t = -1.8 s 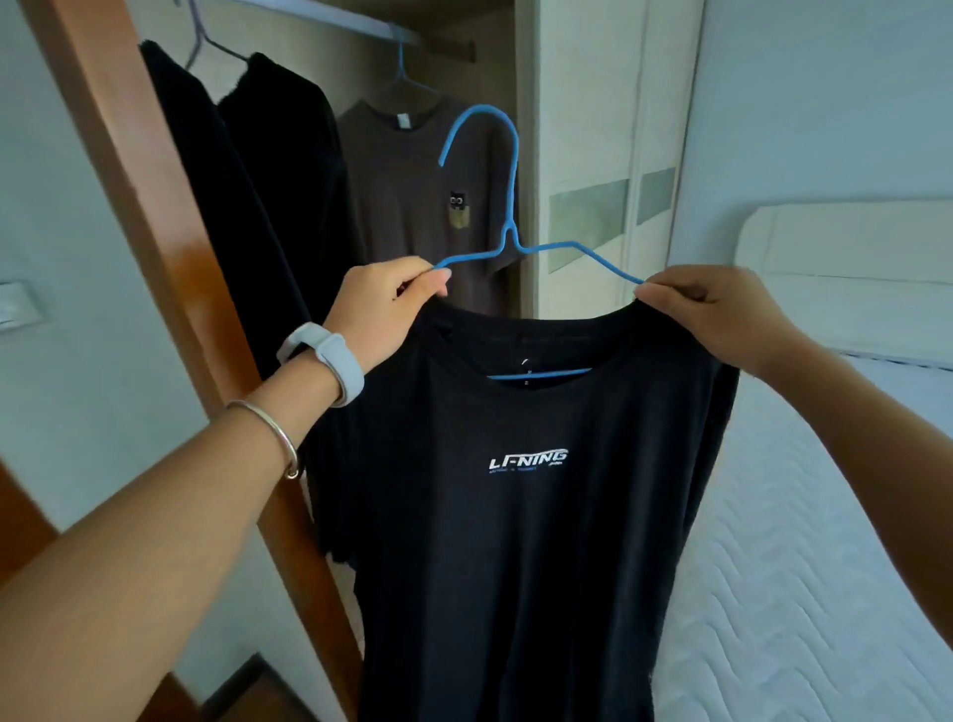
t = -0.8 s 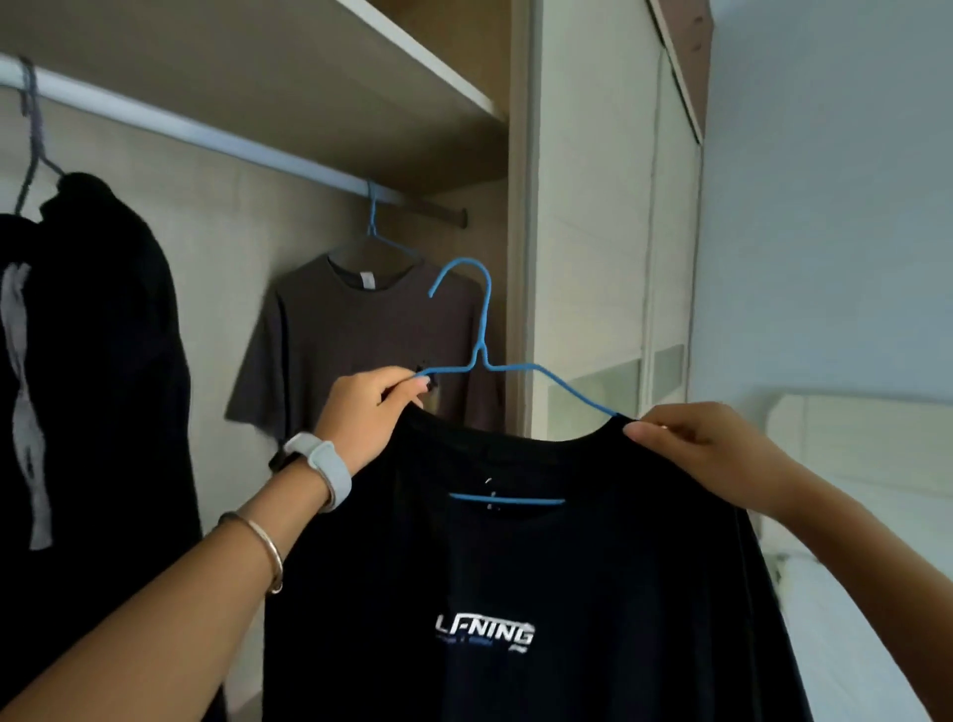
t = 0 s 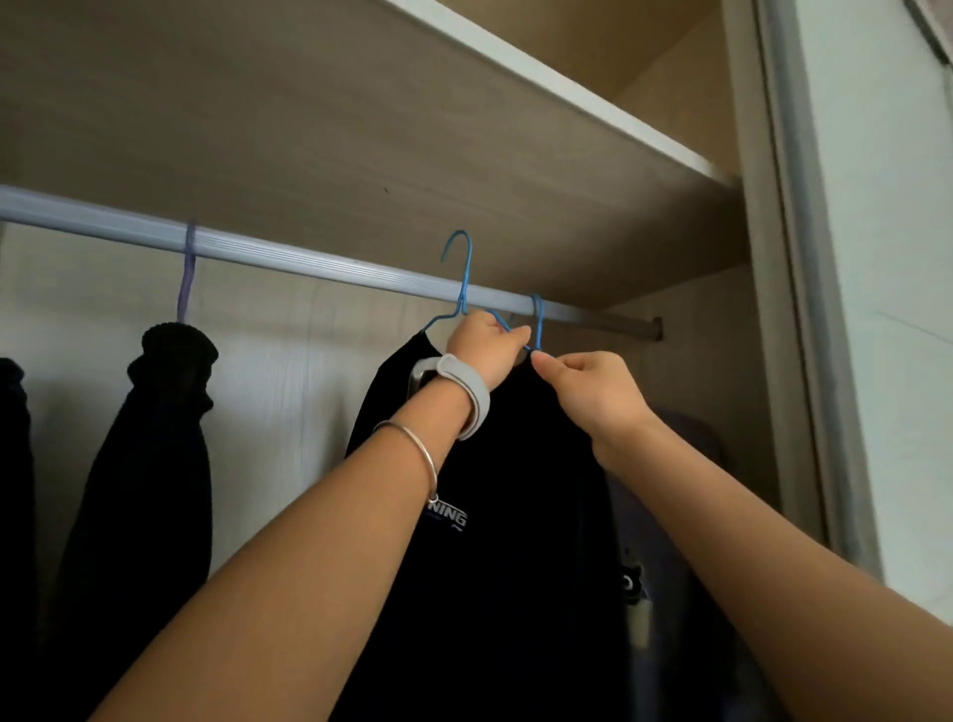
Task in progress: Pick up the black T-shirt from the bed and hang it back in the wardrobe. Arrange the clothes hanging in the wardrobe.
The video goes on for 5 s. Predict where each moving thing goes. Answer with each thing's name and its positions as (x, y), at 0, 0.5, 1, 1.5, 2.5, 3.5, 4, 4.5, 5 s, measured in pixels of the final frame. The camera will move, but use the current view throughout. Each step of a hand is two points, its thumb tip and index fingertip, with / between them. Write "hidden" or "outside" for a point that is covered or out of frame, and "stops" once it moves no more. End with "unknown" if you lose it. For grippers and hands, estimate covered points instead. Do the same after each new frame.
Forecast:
black Li-Ning T-shirt on blue hanger: (499, 566) (443, 577) (433, 497) (433, 497) (433, 497) (433, 497) (475, 554) (414, 575) (210, 613)
gray-brown cat T-shirt on blue hanger: (670, 595) (670, 595) (670, 595) (670, 595) (670, 595) (670, 595) (679, 534) (623, 541) (377, 552)
navy printed garment on purple hanger: (15, 521) (15, 521) (15, 521) outside outside outside stops
black garment on purple hanger: (141, 521) (141, 521) (141, 521) (81, 628) (19, 597) outside stops
left hand: (525, 327)/(510, 348) (481, 372)/(474, 379) (384, 396)/(384, 404) outside outside (220, 385)/(207, 348) (554, 361)/(552, 384) (456, 360)/(463, 373) (245, 337)/(257, 349)
right hand: (525, 349)/(534, 397) (492, 388)/(493, 402) (476, 361)/(447, 356) (69, 311)/(137, 350) outside (438, 355)/(422, 370) (619, 405)/(624, 380) (570, 393)/(571, 423) (398, 378)/(398, 424)

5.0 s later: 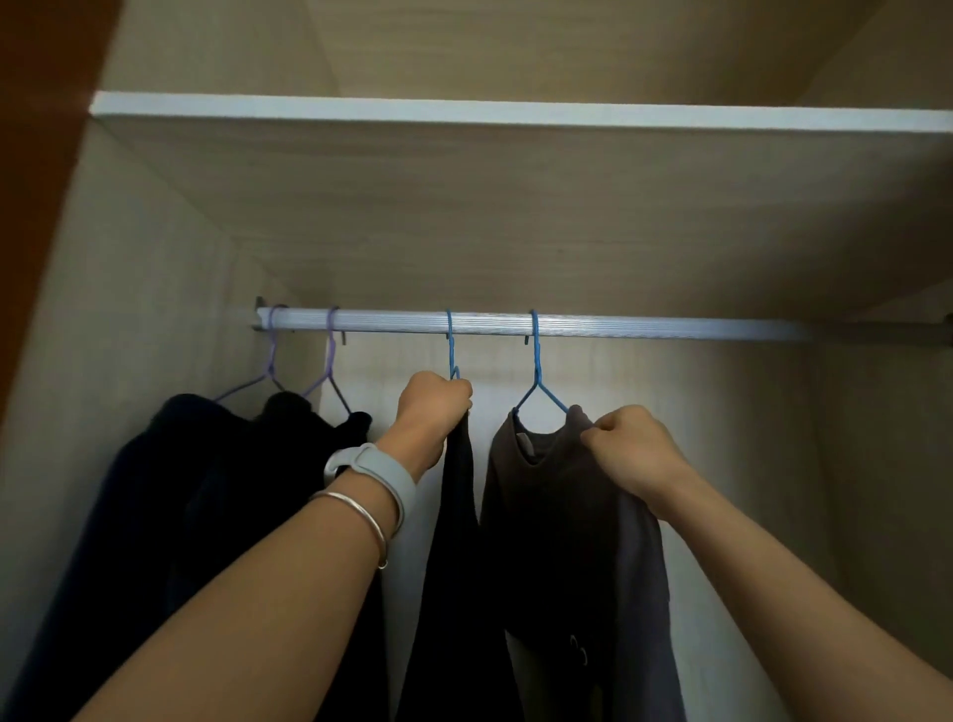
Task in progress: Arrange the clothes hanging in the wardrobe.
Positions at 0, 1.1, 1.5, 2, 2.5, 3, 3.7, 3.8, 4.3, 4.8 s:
black Li-Ning T-shirt on blue hanger: (454, 610) (399, 586) (390, 591) (374, 592) (396, 601) (391, 606) (393, 610) outside stops
gray-brown cat T-shirt on blue hanger: (573, 581) (459, 582) (459, 582) (426, 588) (394, 600) (407, 600) (422, 618) (417, 646) outside outside
black garment on purple hanger: (276, 499) (267, 577) (243, 575) (234, 468) (234, 468) (234, 468) (234, 468) (234, 468) outside outside
left hand: (463, 394)/(472, 403) (303, 411)/(293, 404) (260, 432)/(247, 454) (356, 424)/(335, 419) (337, 436)/(351, 425) (315, 432)/(326, 425) (331, 436)/(317, 423) (311, 476)/(291, 432) outside outside
right hand: (584, 421)/(588, 463) (319, 423)/(352, 453) (326, 425)/(351, 437) (453, 431)/(462, 429) (399, 444)/(409, 407) (414, 427)/(423, 416) (421, 452)/(429, 452) (417, 485)/(425, 458) outside outside

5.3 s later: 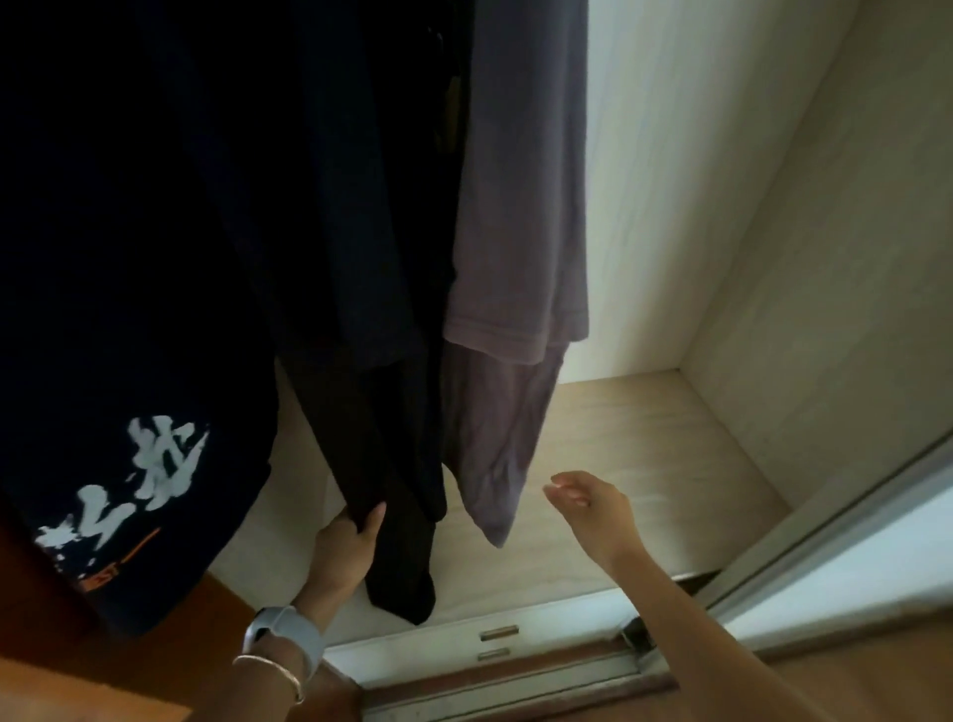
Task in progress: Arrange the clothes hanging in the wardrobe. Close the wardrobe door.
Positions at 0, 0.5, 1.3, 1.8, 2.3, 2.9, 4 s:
black garment on purple hanger: (335, 387) (418, 388) (538, 390) (538, 390) (538, 390) (538, 390) hidden
cream sliding wardrobe door with glass strip: (849, 581) (849, 581) (849, 581) (849, 581) outside (950, 310) (499, 314)
left hand: (385, 500)/(377, 506) (504, 690)/(489, 683) outside (899, 535)/(839, 467) outside/(911, 410) (878, 490)/(771, 456) (389, 574)/(265, 560)
right hand: (546, 486)/(547, 484) outside outside outside outside outside (365, 487)/(333, 403)

